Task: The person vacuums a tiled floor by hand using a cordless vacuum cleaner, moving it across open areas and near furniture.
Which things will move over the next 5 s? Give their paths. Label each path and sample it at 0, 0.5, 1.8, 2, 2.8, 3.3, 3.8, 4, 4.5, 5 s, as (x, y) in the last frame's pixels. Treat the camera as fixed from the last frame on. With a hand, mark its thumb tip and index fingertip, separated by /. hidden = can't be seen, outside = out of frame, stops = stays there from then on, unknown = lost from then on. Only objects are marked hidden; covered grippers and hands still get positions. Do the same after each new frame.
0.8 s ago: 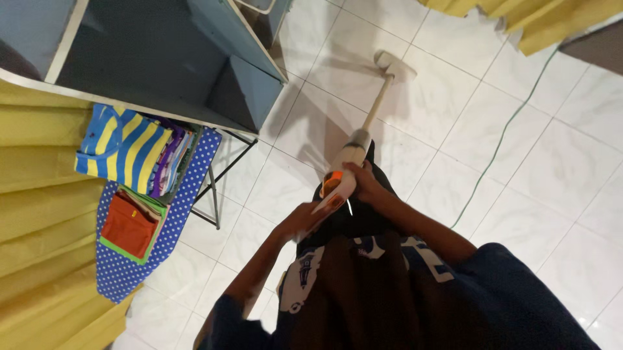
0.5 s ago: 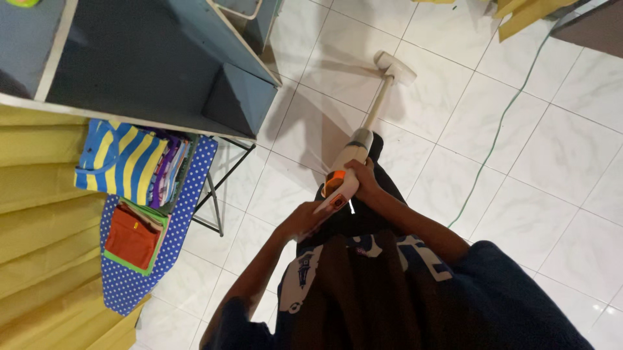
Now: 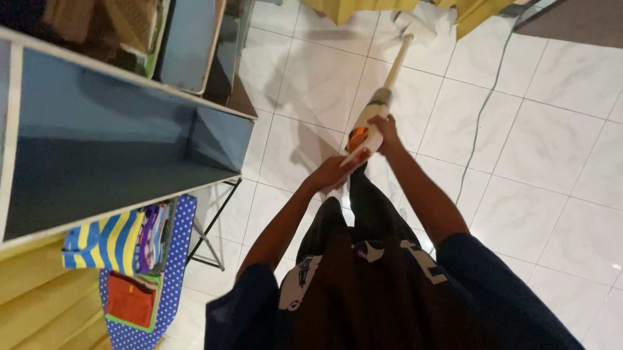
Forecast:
white cordless stick vacuum: (380, 100) (383, 111) (444, 98) (457, 90) (351, 212) (414, 178) (460, 169) (434, 188) (370, 265) (378, 192)
left hand: (357, 159)/(352, 173) (360, 167)/(354, 180) (413, 157)/(400, 166) (429, 146)/(415, 156) (295, 280)/(285, 282) (367, 240)/(351, 235) (424, 230)/(407, 228) (404, 261)/(388, 262) outside (393, 265)/(387, 265)
right hand: (370, 119)/(377, 114) (375, 127)/(380, 125) (432, 105)/(432, 105) (447, 100)/(448, 101) (329, 217)/(325, 218) (393, 187)/(385, 189) (437, 177)/(443, 177) (410, 194)/(401, 199) (362, 277)/(361, 273) (374, 201)/(377, 192)

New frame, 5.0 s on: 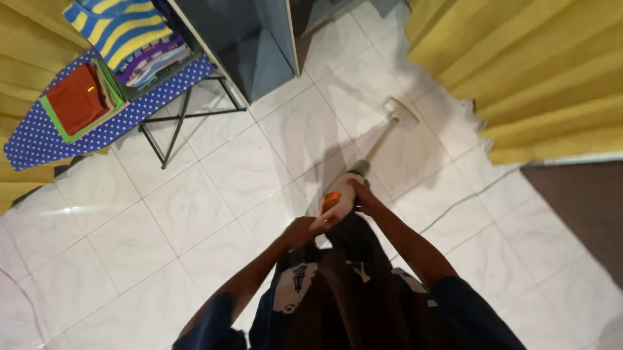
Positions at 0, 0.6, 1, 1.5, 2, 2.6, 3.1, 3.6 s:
white cordless stick vacuum: (358, 171) (393, 124) (319, 192) (234, 291) (215, 306) (230, 312) (145, 295) (137, 292)
left hand: (329, 228)/(320, 231) (378, 171)/(364, 180) (305, 260)/(298, 263) outside (263, 333)/(278, 326) (287, 343)/(297, 335) (189, 315)/(208, 310) (179, 307)/(201, 304)
right hand: (348, 178)/(353, 180) (379, 129)/(378, 132) (307, 200)/(316, 201) (236, 301)/(243, 281) (230, 303)/(238, 277) (247, 313)/(249, 293) (162, 297)/(168, 281) (158, 289)/(165, 276)

